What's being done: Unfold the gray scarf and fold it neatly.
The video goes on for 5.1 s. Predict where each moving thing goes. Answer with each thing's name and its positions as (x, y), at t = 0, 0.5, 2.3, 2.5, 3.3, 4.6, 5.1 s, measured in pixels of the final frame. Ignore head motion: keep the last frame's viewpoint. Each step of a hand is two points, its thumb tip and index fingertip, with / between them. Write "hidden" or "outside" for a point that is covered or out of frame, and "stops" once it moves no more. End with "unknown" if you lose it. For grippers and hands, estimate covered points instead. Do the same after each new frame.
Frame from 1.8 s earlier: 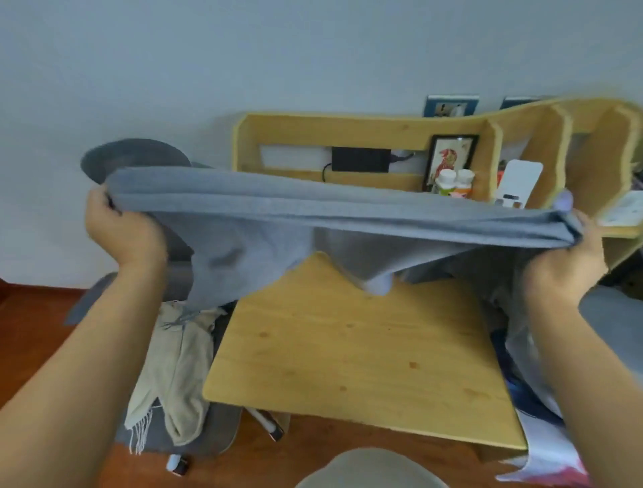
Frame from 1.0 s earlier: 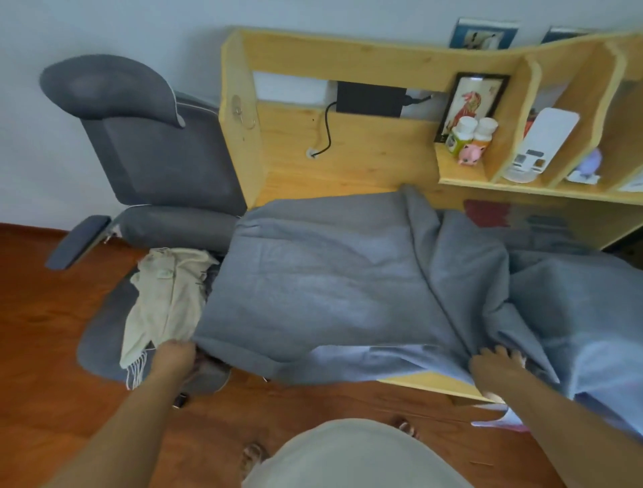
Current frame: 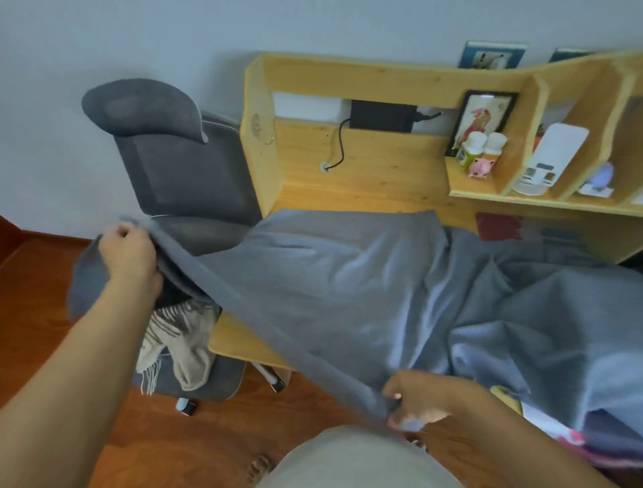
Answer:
gray fringed scarf: (412, 297) (484, 288) hidden (465, 308) (492, 313) (560, 317) (539, 321)
left hand: (143, 237)/(146, 226) (437, 247)/(450, 236) unknown
right hand: (393, 418)/(396, 415) (450, 296)/(432, 296) unknown

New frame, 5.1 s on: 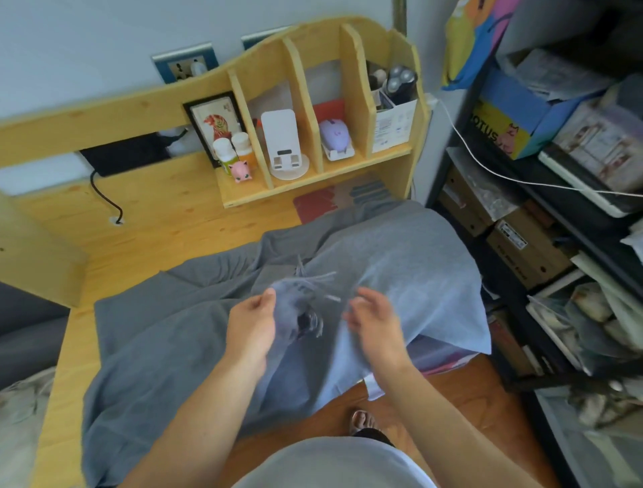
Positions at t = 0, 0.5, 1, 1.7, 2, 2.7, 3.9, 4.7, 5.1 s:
gray fringed scarf: (306, 307) (314, 311) (301, 308) (328, 314) (289, 311) (215, 327) (218, 327) (168, 339) (118, 366)
left hand: (269, 289)/(279, 307) (299, 309)/(300, 306) (277, 308)/(281, 304) (298, 307)/(320, 303) (350, 294)/(344, 271) (136, 323)/(146, 337) (265, 309)/(266, 337) (215, 334)/(214, 367) (165, 407)/(174, 412)
right hand: (356, 303)/(356, 294) (474, 330)/(471, 330) (479, 303)/(473, 302) (512, 268)/(508, 274) (352, 234)/(375, 243) (361, 261)/(358, 258) (498, 238)/(516, 221) (206, 320)/(225, 357) (108, 402)/(132, 403)

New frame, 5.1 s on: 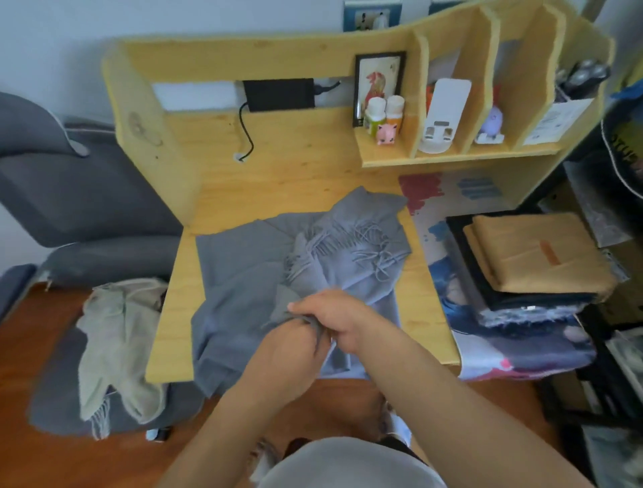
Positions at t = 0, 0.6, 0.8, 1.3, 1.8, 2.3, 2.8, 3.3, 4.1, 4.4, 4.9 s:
gray fringed scarf: (286, 282) (291, 286) (288, 291) (293, 290) (322, 291) (304, 274) (300, 275) (300, 280) (301, 273) (303, 271) (306, 271)
left hand: (328, 329)/(327, 336) (362, 337)/(349, 342) (355, 345)/(342, 349) (344, 308)/(334, 332) (295, 254)/(290, 235) (327, 289)/(322, 270) (331, 288)/(328, 272) (332, 290)/(316, 254) (332, 291)/(332, 274) (327, 292)/(327, 272) (327, 318)/(334, 289)
right hand: (281, 310)/(289, 319) (313, 305)/(340, 313) (305, 315)/(320, 314) (378, 200)/(376, 219) (414, 193)/(416, 206) (347, 281)/(355, 304) (347, 283)/(347, 271) (348, 285)/(345, 279) (347, 282)/(341, 274) (344, 291)/(331, 270) (339, 285)/(340, 273)

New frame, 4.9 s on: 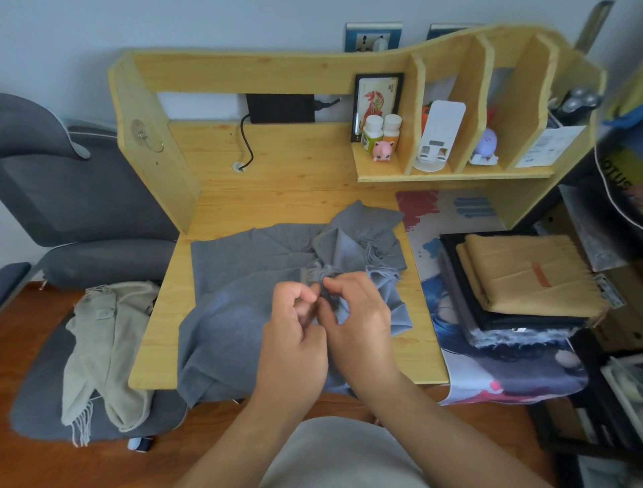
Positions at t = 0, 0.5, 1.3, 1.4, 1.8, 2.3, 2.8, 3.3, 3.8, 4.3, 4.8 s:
gray fringed scarf: (291, 282) (310, 302) (319, 314) (325, 312) (317, 204) (298, 44) outside outside outside (339, 86) (331, 130)
left hand: (309, 330)/(317, 301) (327, 299)/(337, 239) (386, 210)/(381, 208) (392, 160)/(389, 168) outside unknown
right hand: (324, 297)/(326, 285) (341, 286)/(332, 281) (395, 211)/(433, 203) (398, 181)/(422, 163) (389, 67)/(413, 4) outside outside outside outside outside outside

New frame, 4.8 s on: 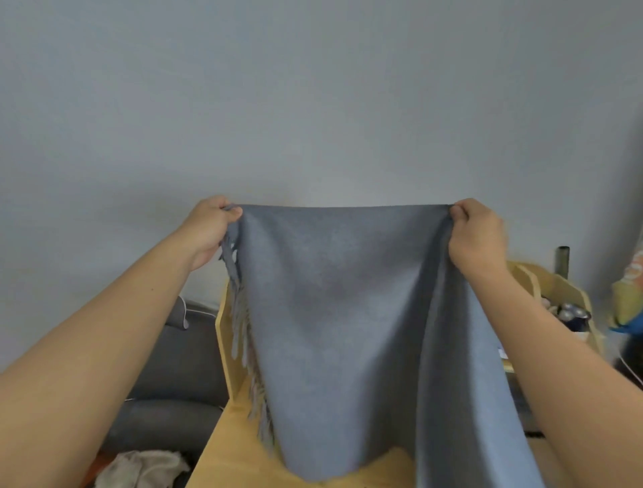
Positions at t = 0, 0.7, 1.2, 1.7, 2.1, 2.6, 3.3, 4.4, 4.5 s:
gray fringed scarf: (372, 337) (341, 350) (317, 364) (333, 403) (304, 386) (290, 355) (278, 339) (266, 358) (272, 354)
left hand: (237, 212)/(237, 216) (202, 222)/(203, 225) (189, 231)/(196, 231) (330, 315)/(309, 315) (288, 241)/(284, 252) (243, 189)/(239, 208) (241, 165)/(237, 182) (173, 206)/(175, 213) (173, 216)/(175, 224)
right hand: (460, 211)/(451, 218) (425, 230)/(418, 238) (374, 264)/(373, 274) (331, 303)/(328, 310) (363, 357)/(381, 356) (348, 336)/(350, 335) (332, 348)/(346, 367) (418, 362)/(421, 380) (439, 340)/(434, 338)

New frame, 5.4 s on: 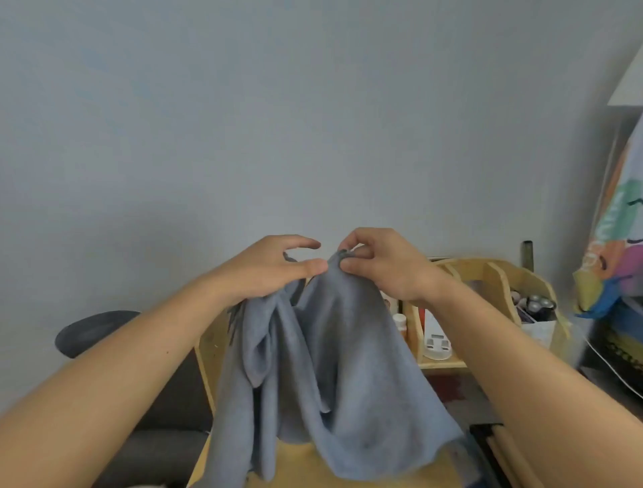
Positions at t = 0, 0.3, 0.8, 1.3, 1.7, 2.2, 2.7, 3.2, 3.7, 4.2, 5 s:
gray fringed scarf: (327, 367) (325, 413) (316, 421) (278, 354) (241, 349) (235, 332) (204, 326) (195, 384) (259, 385) (297, 379) (317, 275)
left hand: (328, 262)/(324, 249) (336, 314)/(311, 306) (294, 272)/(266, 280) (227, 189)/(214, 214) (210, 176)/(199, 188) (209, 135)/(195, 150) (163, 129)/(139, 144) (89, 218)/(90, 237) (139, 250)/(135, 262) (197, 250)/(199, 268) (114, 118)/(126, 120)
right hand: (343, 263)/(340, 261) (322, 298)/(335, 288) (355, 349)/(348, 356) (356, 376)/(355, 387) (356, 385)/(351, 388) (318, 449)/(330, 416) (308, 432)/(325, 415) (383, 386)/(384, 380) (438, 364)/(433, 350) (482, 393)/(477, 390) (490, 180)/(484, 165)

